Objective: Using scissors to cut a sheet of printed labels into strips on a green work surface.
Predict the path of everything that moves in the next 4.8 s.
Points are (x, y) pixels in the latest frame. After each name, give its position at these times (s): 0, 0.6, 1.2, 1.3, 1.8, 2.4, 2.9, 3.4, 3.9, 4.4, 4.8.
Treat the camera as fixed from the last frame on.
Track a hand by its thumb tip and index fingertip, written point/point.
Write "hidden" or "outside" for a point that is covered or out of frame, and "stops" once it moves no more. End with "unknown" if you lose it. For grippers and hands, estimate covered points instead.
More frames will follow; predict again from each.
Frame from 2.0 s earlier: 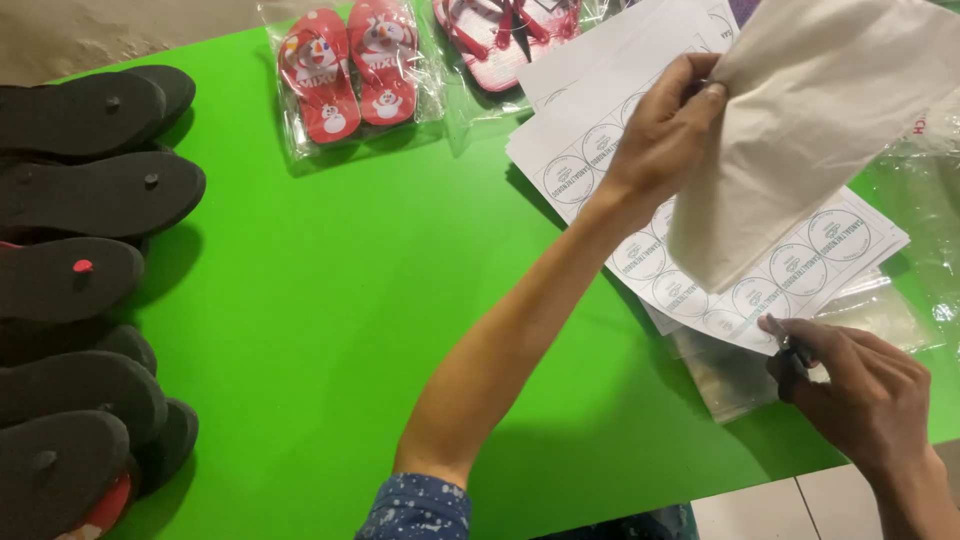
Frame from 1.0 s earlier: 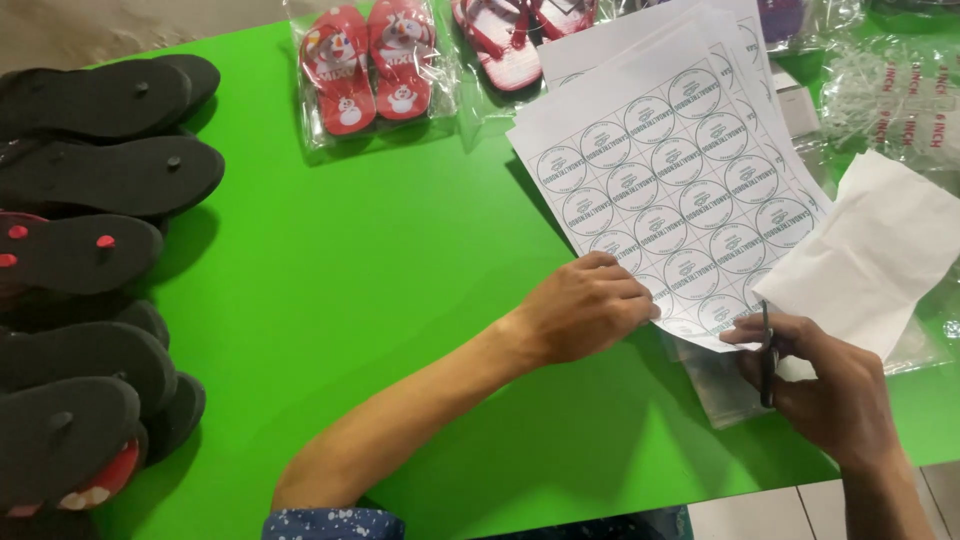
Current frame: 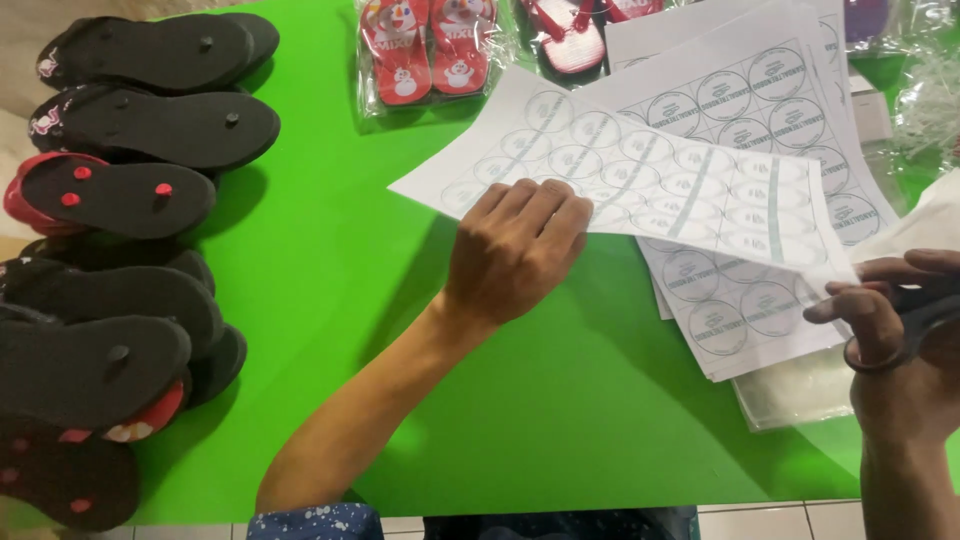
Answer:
black-handled scissors: (915, 318) (521, 354) (606, 139) (628, 131) (677, 110) (666, 64) (699, 17) (753, 26) (641, 154) (617, 184) (627, 186)
sheet of round printed labels: (630, 177) (388, 183) (438, 121) (463, 130) (454, 113) (435, 70) (438, 61) (450, 59) (438, 40) (448, 64) (458, 79)
stack of label sheets: (742, 165) (742, 165) (742, 165) (742, 165) (742, 165) (778, 124) (813, 101) (848, 92) (769, 102) stops
left hand: (572, 194)/(570, 223) (260, 178)/(184, 104) (437, 261)/(429, 230) (452, 238)/(460, 212) (493, 196)/(521, 211) (509, 123)/(537, 139) (513, 108)/(545, 152) (515, 104)/(546, 150) (516, 83)/(547, 122) (557, 126)/(558, 154) (563, 140)/(567, 164)
right hand: (838, 304)/(902, 259) (483, 334)/(493, 318) (554, 165)/(583, 128) (561, 160)/(593, 124) (629, 130)/(643, 107) (647, 93)/(679, 38) (700, 49)/(716, 3) (746, 50)/(756, 13) (608, 167)/(619, 152) (579, 204)/(593, 195) (589, 206)/(602, 187)

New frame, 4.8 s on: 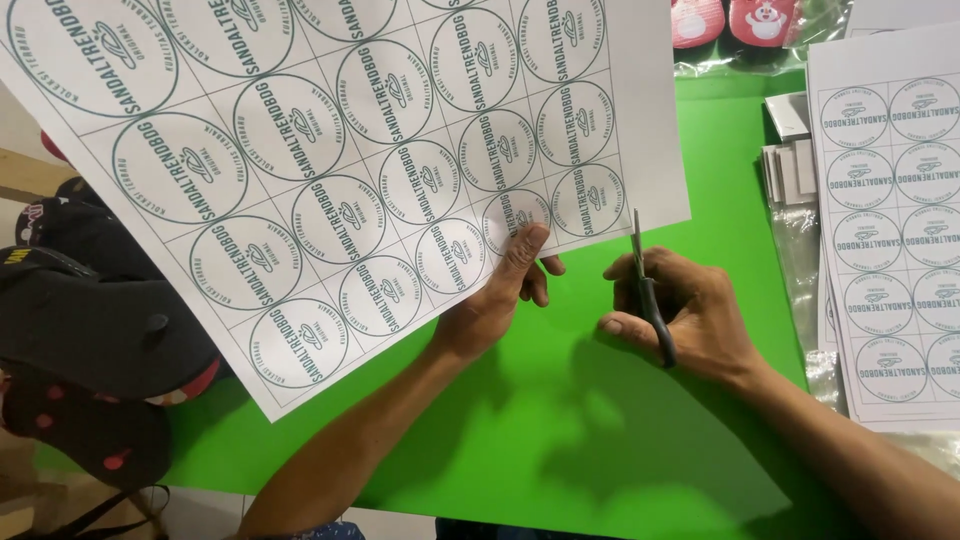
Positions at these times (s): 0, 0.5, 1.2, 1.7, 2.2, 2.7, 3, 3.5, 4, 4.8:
sheet of round printed labels: (382, 147) (384, 149) (381, 154) (374, 145) (379, 154) (375, 153) (373, 153) (375, 153) (394, 148) (407, 176)
left hand: (544, 236)/(556, 259) (544, 237)/(556, 260) (540, 239)/(552, 262) (536, 234)/(550, 262) (541, 242)/(552, 270) (539, 243)/(551, 274) (536, 243)/(551, 273) (542, 246)/(551, 276) (545, 246)/(551, 273) (546, 252)/(560, 282)
right hand: (598, 326)/(610, 282) (599, 328)/(608, 281) (600, 328)/(604, 285) (595, 321)/(599, 281) (594, 321)/(599, 273) (592, 317)/(594, 265) (594, 315)/(598, 269) (590, 314)/(593, 267) (592, 315)/(595, 268) (599, 333)/(601, 282)

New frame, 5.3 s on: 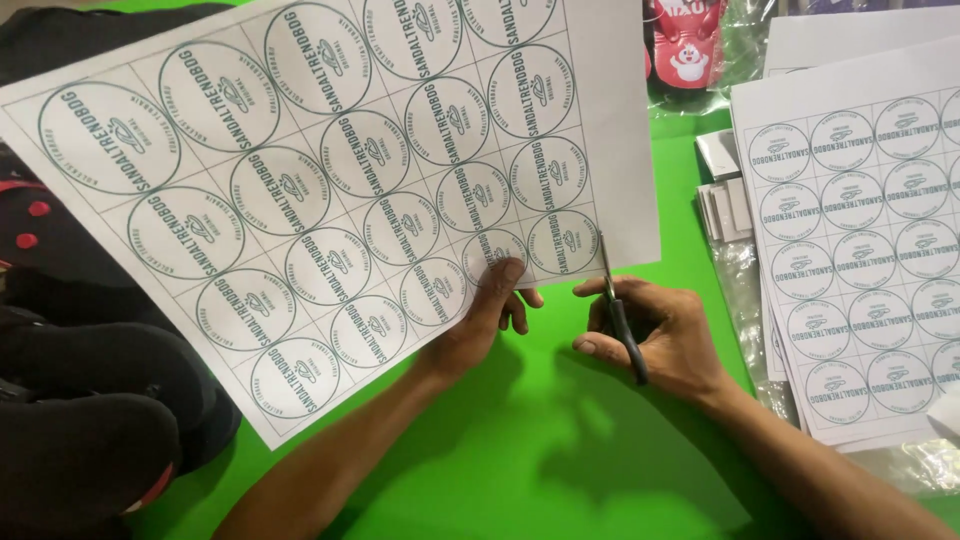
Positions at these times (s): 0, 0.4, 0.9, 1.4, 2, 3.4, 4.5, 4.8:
black-handled scissors: (615, 305) (630, 310) (624, 307) (633, 310) (631, 309) (638, 303) (633, 292) (627, 285)
sheet of round printed labels: (375, 192) (385, 199) (384, 197) (399, 198) (402, 201) (416, 216) (408, 212) (402, 205)
left hand: (517, 264)/(532, 292) (528, 266)/(542, 296) (525, 270)/(540, 298) (534, 268)/(547, 296) (537, 274)/(544, 300) (547, 290)/(553, 313) (540, 280)/(548, 303) (538, 280)/(546, 305)
right hand: (575, 344)/(579, 295) (589, 351)/(591, 301) (584, 352)/(585, 303) (596, 349)/(600, 302) (590, 342)/(595, 299) (589, 334)/(607, 315) (593, 320)/(605, 300) (586, 319)/(599, 294)

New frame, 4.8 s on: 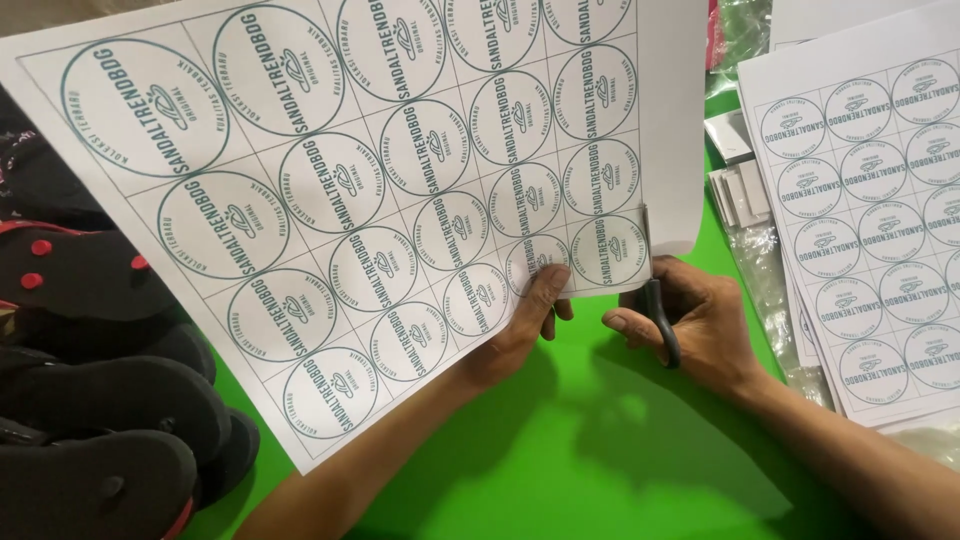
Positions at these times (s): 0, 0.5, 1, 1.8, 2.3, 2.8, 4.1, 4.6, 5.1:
black-handled scissors: (653, 283) (648, 280) (647, 272) (642, 264) (647, 257) (624, 243) (654, 276) (653, 267) (655, 266)
sheet of round printed labels: (427, 192) (426, 189) (430, 187) (425, 180) (433, 175) (404, 156) (429, 198) stops
left hand: (563, 275)/(567, 301) (559, 273)/(565, 298) (563, 274)/(564, 298) (559, 268)/(558, 298) (561, 266)/(561, 296) (541, 251)/(540, 293) (550, 286)/(545, 312) (556, 285)/(553, 308) (557, 283)/(554, 307)
right hand: (610, 316)/(623, 291) (606, 302)/(615, 281) (601, 296)/(614, 276) (595, 292)/(606, 266) (611, 281)/(617, 257) (591, 271)/(599, 249) (606, 310)/(621, 283) (596, 298)/(617, 267) (607, 299)/(624, 277)

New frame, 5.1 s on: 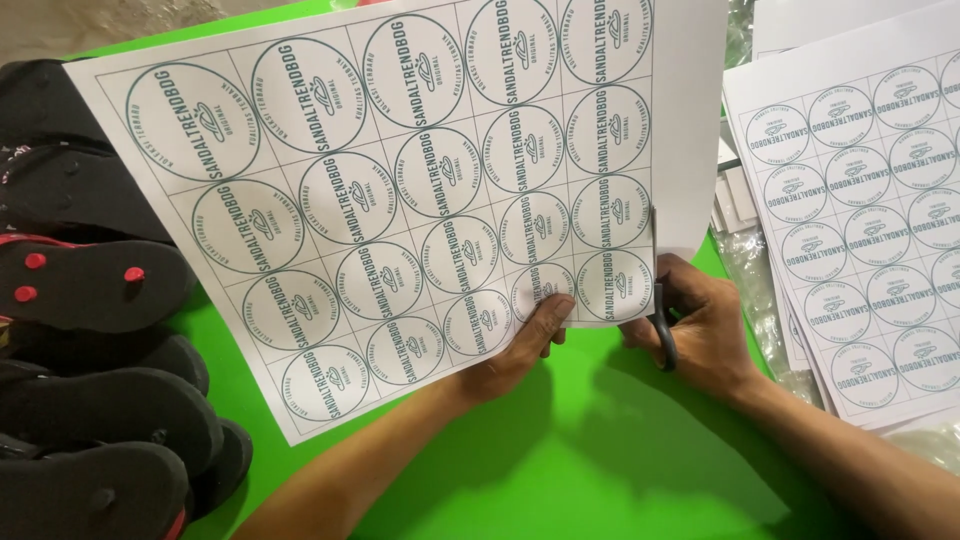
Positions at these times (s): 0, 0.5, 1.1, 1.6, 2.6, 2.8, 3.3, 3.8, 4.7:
black-handled scissors: (657, 288) (664, 290) (660, 285) (667, 281) (671, 273) (665, 273) (667, 269) (672, 265) (708, 269)
sheet of round printed labels: (442, 214) (454, 226) (450, 223) (457, 228) (461, 227) (458, 229) (461, 232) (463, 233) (507, 245)
left hand: (561, 304)/(559, 328) (569, 304)/(568, 326) (568, 304)/(563, 332) (574, 316)/(568, 340) (571, 317)/(566, 339) (576, 317)/(572, 339) (573, 317)/(573, 336) (571, 319)/(573, 332) (617, 315)/(627, 322)
right hand: (610, 319)/(627, 299) (609, 324)/(626, 287) (614, 320)/(627, 293) (609, 310)/(625, 281) (606, 308)/(627, 273) (605, 309)/(625, 280) (599, 304)/(622, 268) (610, 296)/(633, 269) (634, 290)/(660, 263)

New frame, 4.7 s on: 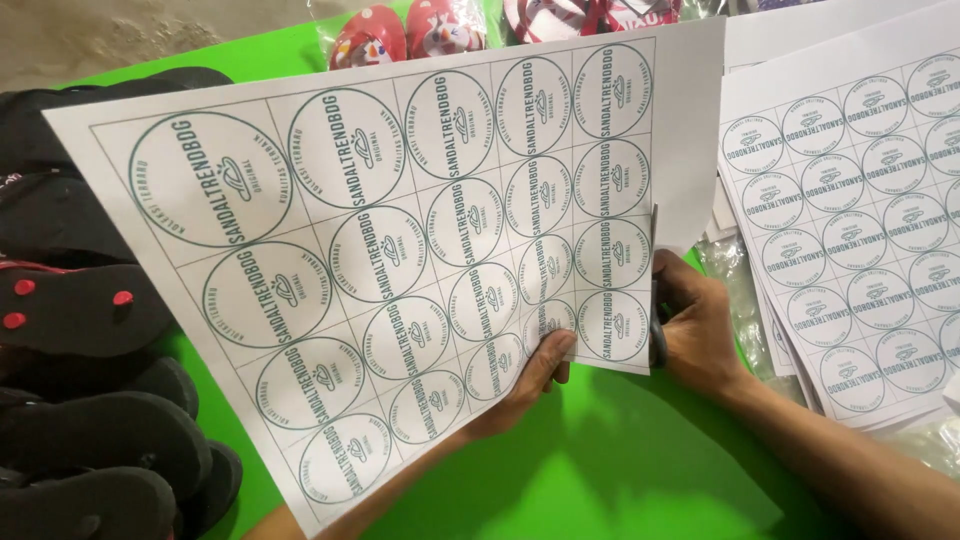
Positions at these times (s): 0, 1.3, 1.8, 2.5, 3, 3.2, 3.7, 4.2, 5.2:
black-handled scissors: (654, 285) (644, 281) (590, 277) (612, 273) (600, 269) (601, 270) (603, 270) (603, 264) (601, 258)
sheet of round printed labels: (458, 267) (452, 269) (397, 260) (416, 272) (398, 265) (400, 264) (399, 276) (401, 271) (401, 268)
left hand: (568, 330)/(576, 336) (556, 339)/(555, 360) (522, 342)/(524, 350) (526, 352)/(539, 344) (507, 348)/(525, 335) (512, 350)/(527, 339) (526, 352)/(530, 361) (526, 348)/(533, 351) (525, 343)/(533, 360)
right hand: (590, 308)/(611, 281) (590, 312)/(606, 280) (559, 306)/(570, 281) (570, 308)/(580, 274) (560, 314)/(567, 277) (562, 315)/(568, 276) (558, 304)/(570, 272) (559, 300)/(572, 270) (556, 295)/(569, 263)

